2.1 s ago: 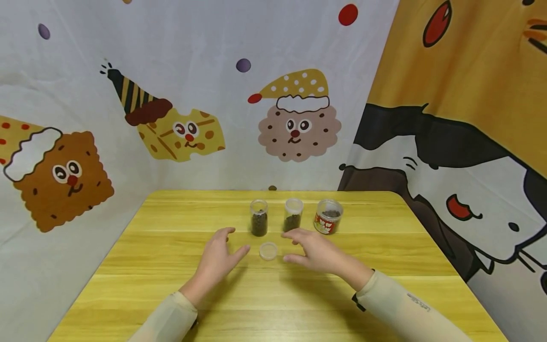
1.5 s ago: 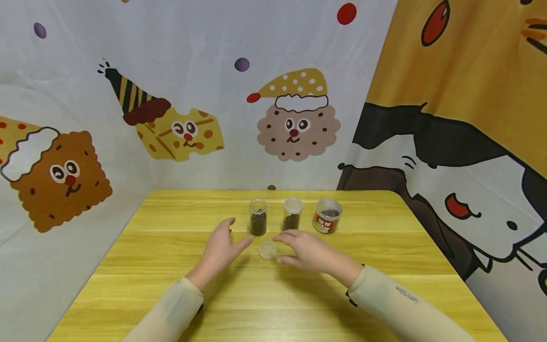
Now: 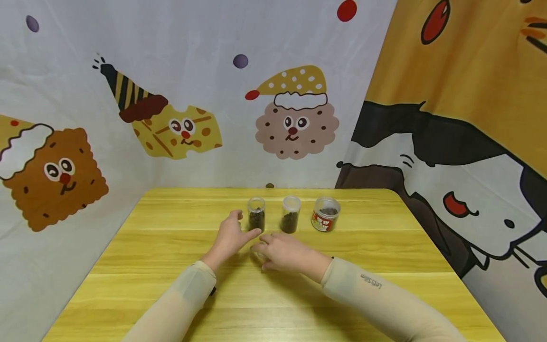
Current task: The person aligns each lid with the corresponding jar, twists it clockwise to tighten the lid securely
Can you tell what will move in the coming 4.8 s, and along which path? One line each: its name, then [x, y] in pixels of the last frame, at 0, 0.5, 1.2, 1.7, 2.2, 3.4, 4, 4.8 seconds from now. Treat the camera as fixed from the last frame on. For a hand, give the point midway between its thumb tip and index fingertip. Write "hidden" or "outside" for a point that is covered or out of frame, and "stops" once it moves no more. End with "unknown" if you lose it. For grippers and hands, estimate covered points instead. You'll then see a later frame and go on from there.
clear jar of dark tea leaves: [256, 216] [256, 216] [257, 216] [257, 215] [249, 210] [247, 225] [254, 226] [260, 227]
translucent round plastic lid: [262, 251] [262, 251] [262, 250] [262, 250] [271, 252] [292, 224] [286, 220] [284, 221]
left hand: [250, 220] [253, 220] [257, 217] [262, 217] [258, 213] [250, 227] [256, 226] [261, 228]
right hand: [257, 261] [257, 262] [263, 253] [263, 256] [269, 254] [290, 221] [283, 217] [281, 219]

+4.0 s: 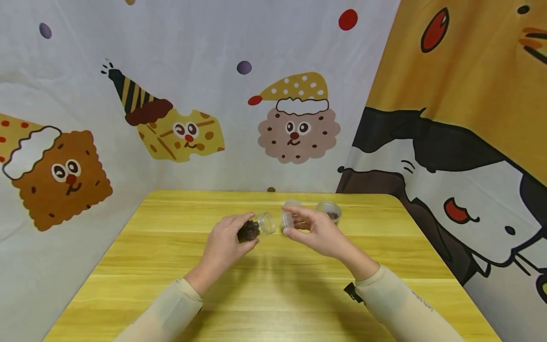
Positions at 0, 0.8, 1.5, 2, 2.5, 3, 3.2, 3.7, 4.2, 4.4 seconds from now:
clear jar of dark tea leaves: [255, 228] [261, 229] [264, 231] [265, 231] [267, 233] stops
left hand: [257, 229] [262, 231] [266, 232] [268, 233] [270, 235] stops
right hand: [284, 220] [282, 222] [279, 224] [278, 225] [278, 229] stops

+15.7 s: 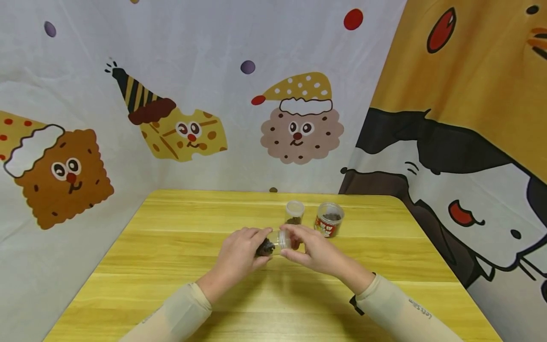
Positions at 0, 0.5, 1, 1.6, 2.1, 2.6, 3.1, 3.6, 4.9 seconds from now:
clear jar of dark tea leaves: [268, 245] [269, 244] [270, 244] [270, 243] [268, 241] [262, 237] [254, 230] [254, 226] [259, 220]
translucent round plastic lid: [285, 239] [285, 237] [285, 237] [285, 237] [281, 234] [273, 226] [262, 218] [260, 215] [260, 206]
left hand: [273, 246] [274, 244] [274, 244] [273, 243] [272, 241] [269, 237] [261, 231] [261, 227] [263, 216]

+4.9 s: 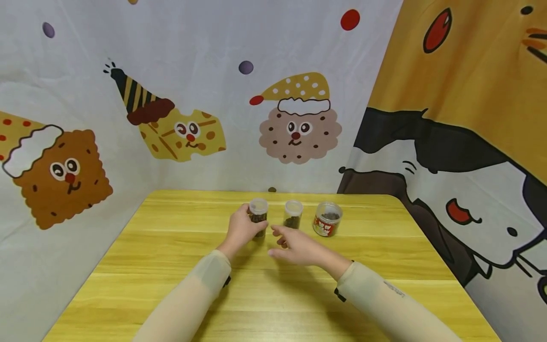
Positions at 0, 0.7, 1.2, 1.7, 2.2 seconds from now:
left hand: [262, 215] [261, 217] [260, 220] [243, 230] [208, 230]
right hand: [271, 239] [270, 242] [272, 244] [280, 249] [319, 231]

